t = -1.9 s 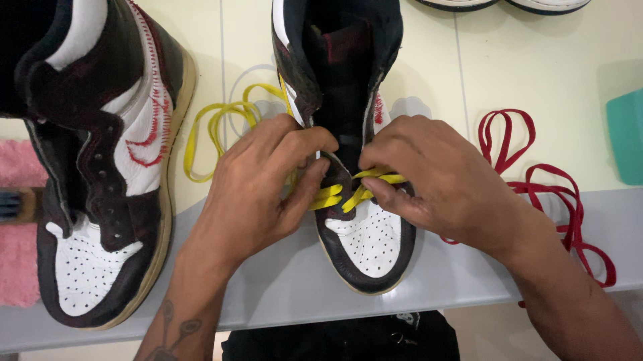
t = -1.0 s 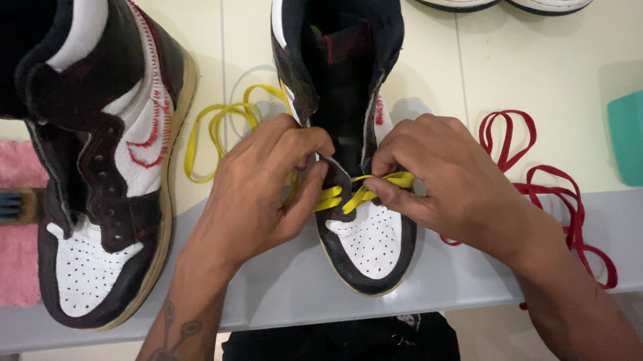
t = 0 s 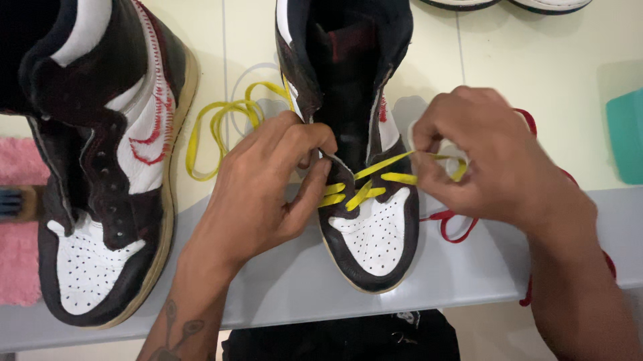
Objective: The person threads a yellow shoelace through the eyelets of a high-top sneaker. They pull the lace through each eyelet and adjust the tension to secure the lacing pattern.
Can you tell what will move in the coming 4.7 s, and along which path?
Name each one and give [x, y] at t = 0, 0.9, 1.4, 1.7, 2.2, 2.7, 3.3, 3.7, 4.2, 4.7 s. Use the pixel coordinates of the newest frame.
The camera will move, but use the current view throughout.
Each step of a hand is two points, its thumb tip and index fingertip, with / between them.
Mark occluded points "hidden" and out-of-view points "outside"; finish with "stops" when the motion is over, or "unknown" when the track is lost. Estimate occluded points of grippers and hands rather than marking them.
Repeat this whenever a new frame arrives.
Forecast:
right hand: [429, 166]/[428, 160] [369, 178]/[379, 170] [372, 181]/[383, 173] [397, 175]/[400, 166] [399, 179]/[415, 174] [398, 170]/[408, 170] [388, 181]/[389, 167] [426, 148]/[432, 145] [427, 164]/[423, 169] [403, 160]/[408, 164]

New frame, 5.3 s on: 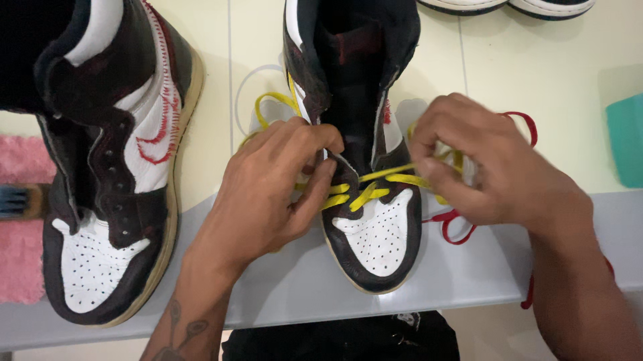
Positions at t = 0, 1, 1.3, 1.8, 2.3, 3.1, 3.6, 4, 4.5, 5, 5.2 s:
left hand: [327, 162]/[337, 152] [328, 162]/[335, 156] [327, 162]/[334, 155] [328, 163]/[335, 154] [328, 163]/[335, 153] [326, 164]/[336, 154] [329, 161]/[336, 152] [328, 164]/[335, 154] [329, 167]/[334, 159] [320, 163]/[327, 153] [341, 188]/[348, 182]
right hand: [420, 157]/[423, 165] [393, 175]/[396, 183] [386, 194]/[388, 167] [439, 189]/[442, 188] [402, 162]/[406, 164] [461, 152]/[445, 175] [395, 182]/[401, 181] [379, 182]/[386, 173] [387, 170]/[391, 171] [439, 118]/[435, 116] [437, 118]/[425, 111]

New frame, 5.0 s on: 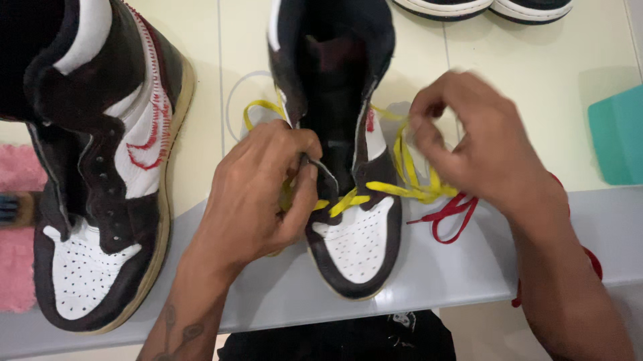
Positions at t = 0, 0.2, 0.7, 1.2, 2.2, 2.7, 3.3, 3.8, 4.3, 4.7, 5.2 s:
left hand: [307, 166]/[313, 157] [328, 190]/[334, 184] [339, 206]/[330, 195] [327, 205]/[328, 214] [345, 212]/[350, 196] [284, 212]/[304, 221] [306, 200]/[309, 204] [351, 199]/[341, 201] [319, 199]/[325, 211] [344, 198]/[338, 199] [359, 209]/[338, 187]
right hand: [422, 120]/[418, 119] [421, 121]/[408, 114] [370, 192]/[382, 186] [370, 192]/[380, 186] [384, 185]/[382, 185] [374, 186]/[382, 185] [377, 189]/[379, 189] [380, 185]/[385, 186] [378, 186]/[385, 189] [379, 186]/[385, 189] [386, 187]/[384, 189]

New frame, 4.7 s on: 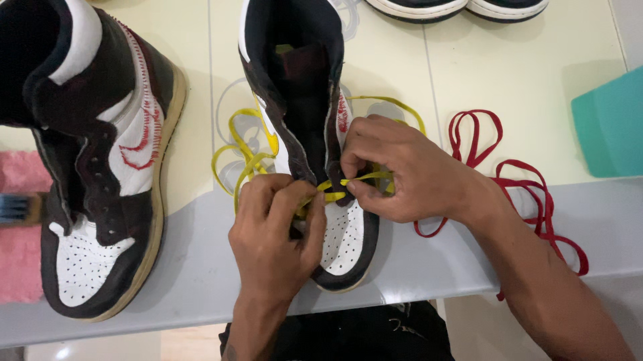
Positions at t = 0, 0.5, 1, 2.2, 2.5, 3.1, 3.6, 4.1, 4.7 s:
yellow shoelace: [329, 192] [320, 191] [314, 190] [320, 195] [315, 193] [320, 193] [316, 195] [308, 192] [316, 193]
left hand: [317, 192]/[311, 192] [330, 202]/[309, 181] [319, 199]/[299, 178] [304, 194]/[315, 184] [279, 192]/[288, 197] [304, 193]/[308, 188] [327, 201]/[309, 182] [270, 194]/[273, 199] [319, 192]/[315, 170]

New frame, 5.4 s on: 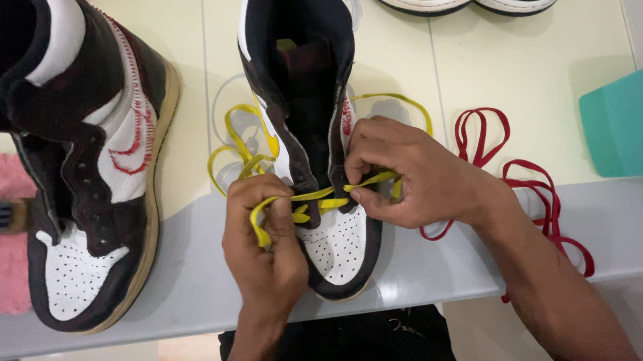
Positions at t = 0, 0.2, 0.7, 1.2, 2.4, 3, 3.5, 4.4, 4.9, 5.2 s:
left hand: [278, 197]/[284, 199] [300, 209]/[304, 178] [317, 201]/[301, 185] [294, 203]/[295, 205] [317, 205]/[307, 183] [266, 199]/[269, 204] [302, 200]/[297, 204] [337, 203]/[300, 200] [289, 210]/[297, 211] [324, 200]/[297, 205]

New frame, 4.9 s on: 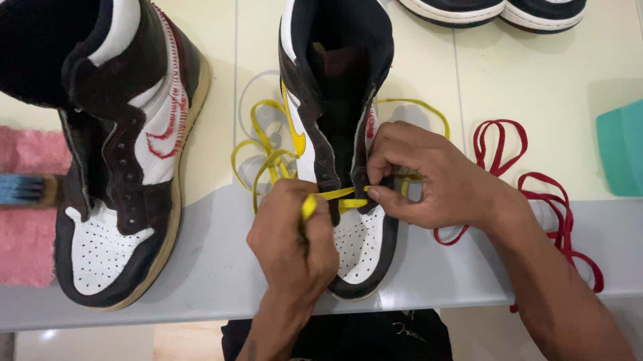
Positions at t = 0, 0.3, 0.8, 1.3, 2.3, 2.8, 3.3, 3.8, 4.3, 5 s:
yellow shoelace: [332, 197] [332, 196] [333, 192] [327, 194] [335, 197] [328, 204] [332, 203] [317, 196] [309, 200] [345, 198]
left hand: [314, 202]/[320, 204] [347, 196]/[321, 199] [313, 188]/[317, 200] [347, 188]/[322, 201] [319, 188]/[317, 204] [350, 192]/[322, 203] [322, 190]/[308, 206] [285, 180]/[290, 207] [270, 180]/[258, 177] [339, 200]/[328, 199]

